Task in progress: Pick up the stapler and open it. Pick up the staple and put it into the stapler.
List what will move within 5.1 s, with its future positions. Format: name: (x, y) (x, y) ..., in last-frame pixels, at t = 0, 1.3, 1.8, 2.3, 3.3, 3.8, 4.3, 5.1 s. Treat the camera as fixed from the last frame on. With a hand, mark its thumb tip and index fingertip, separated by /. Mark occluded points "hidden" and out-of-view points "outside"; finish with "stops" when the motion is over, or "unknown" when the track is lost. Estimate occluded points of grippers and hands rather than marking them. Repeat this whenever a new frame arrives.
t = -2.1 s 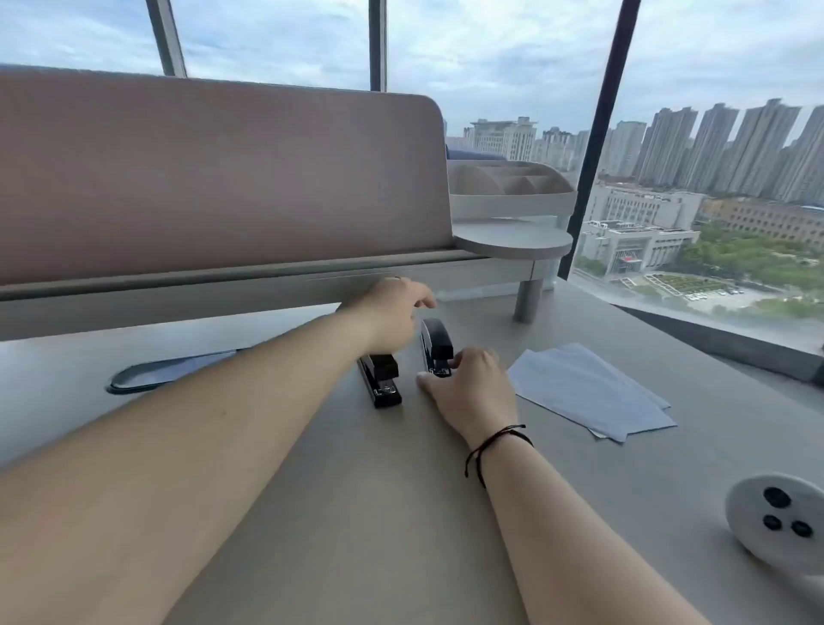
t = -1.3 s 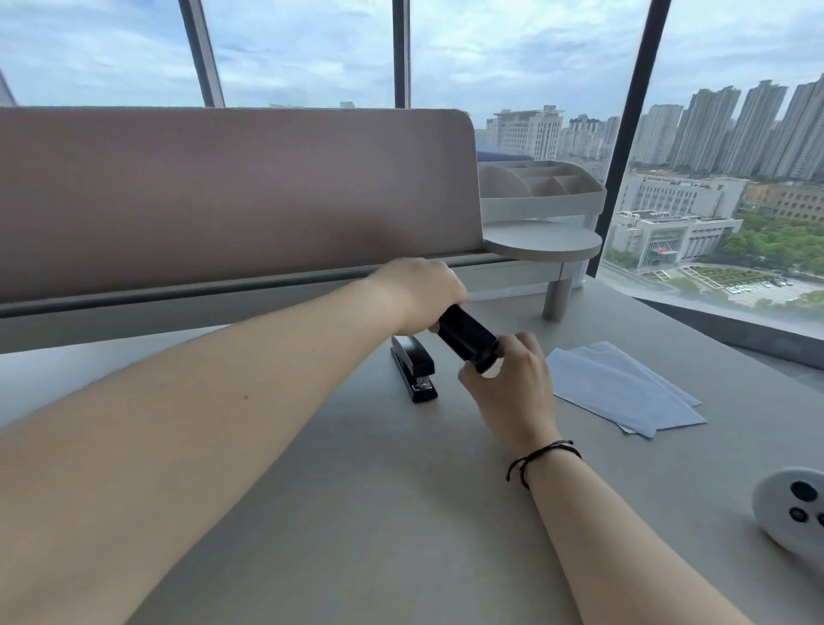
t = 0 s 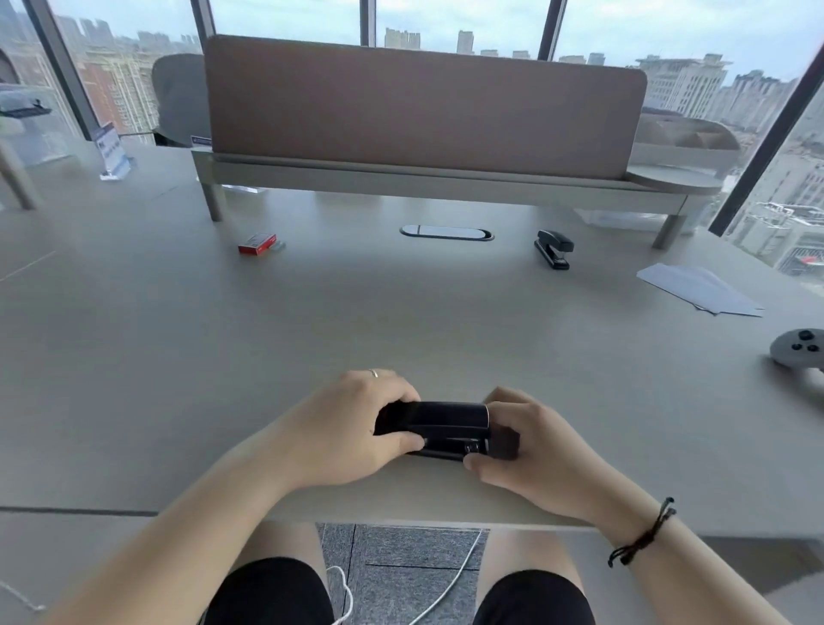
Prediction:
black stapler: (435, 428) (376, 431) (377, 434) (403, 451) stops
silver strip of staples: (279, 245) (279, 245) (279, 245) (279, 245) (279, 241) (284, 245) (381, 280) (464, 358)
left hand: (423, 438)/(422, 419) (303, 437)/(298, 404) (300, 448)/(295, 418) (290, 293)/(292, 296) (250, 252)/(251, 250) (267, 259)/(256, 245) (369, 285)/(367, 275) (452, 375)/(442, 365)
right hand: (469, 461)/(477, 450) (461, 451)/(454, 426) (461, 455)/(457, 437) (383, 320)/(384, 307) (270, 242)/(284, 243) (283, 242)/(290, 260) (393, 278)/(380, 301) (479, 354)/(444, 381)

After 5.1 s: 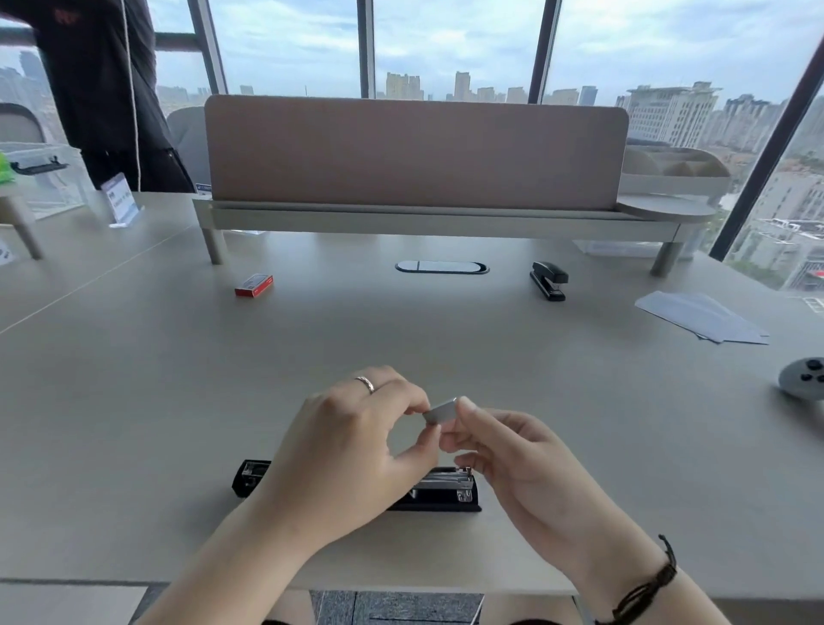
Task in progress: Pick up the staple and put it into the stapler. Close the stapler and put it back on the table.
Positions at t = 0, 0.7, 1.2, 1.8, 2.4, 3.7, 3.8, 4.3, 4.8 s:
black stapler: (418, 490) (389, 492) (386, 497) (387, 499) (395, 505) (372, 497) (368, 496) (368, 492) (414, 476)
silver strip of staples: (442, 412) (417, 461) (407, 462) (401, 466) (417, 468) (446, 472) stops
left hand: (434, 428)/(424, 416) (409, 475)/(405, 466) (397, 476)/(395, 469) (394, 478)/(392, 470) (384, 489)/(381, 485) (322, 513)/(340, 465) (311, 517)/(328, 466) (313, 521)/(313, 447) (416, 484)/(416, 403)
right hand: (457, 409)/(427, 432) (429, 484)/(423, 456) (417, 479)/(416, 464) (415, 489)/(419, 475) (421, 498)/(418, 472) (442, 498)/(449, 488) (442, 498)/(449, 488) (441, 499)/(449, 493) (440, 500)/(446, 494)

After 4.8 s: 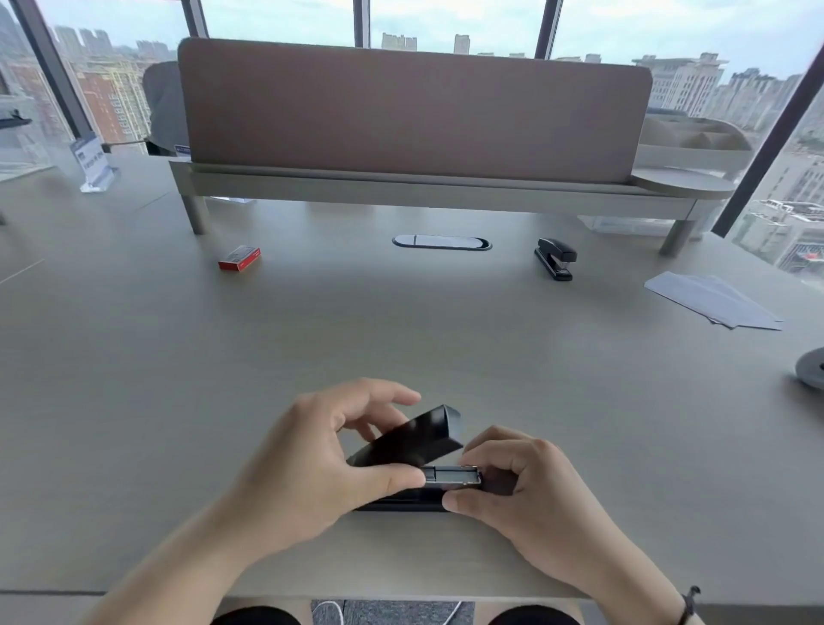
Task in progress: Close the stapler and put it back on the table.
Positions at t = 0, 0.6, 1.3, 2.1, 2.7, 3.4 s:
black stapler: (412, 464) (424, 472) (424, 477) (425, 480) (426, 481) (461, 408)
left hand: (419, 486)/(421, 396) (431, 499)/(432, 448) (427, 494)/(430, 465) (377, 449)/(387, 442) (413, 495)/(420, 437) (452, 430)/(457, 382)
right hand: (444, 500)/(450, 493) (456, 507)/(459, 438) (470, 492)/(468, 457) (462, 508)/(466, 484) (445, 508)/(438, 456) (480, 420)/(450, 389)

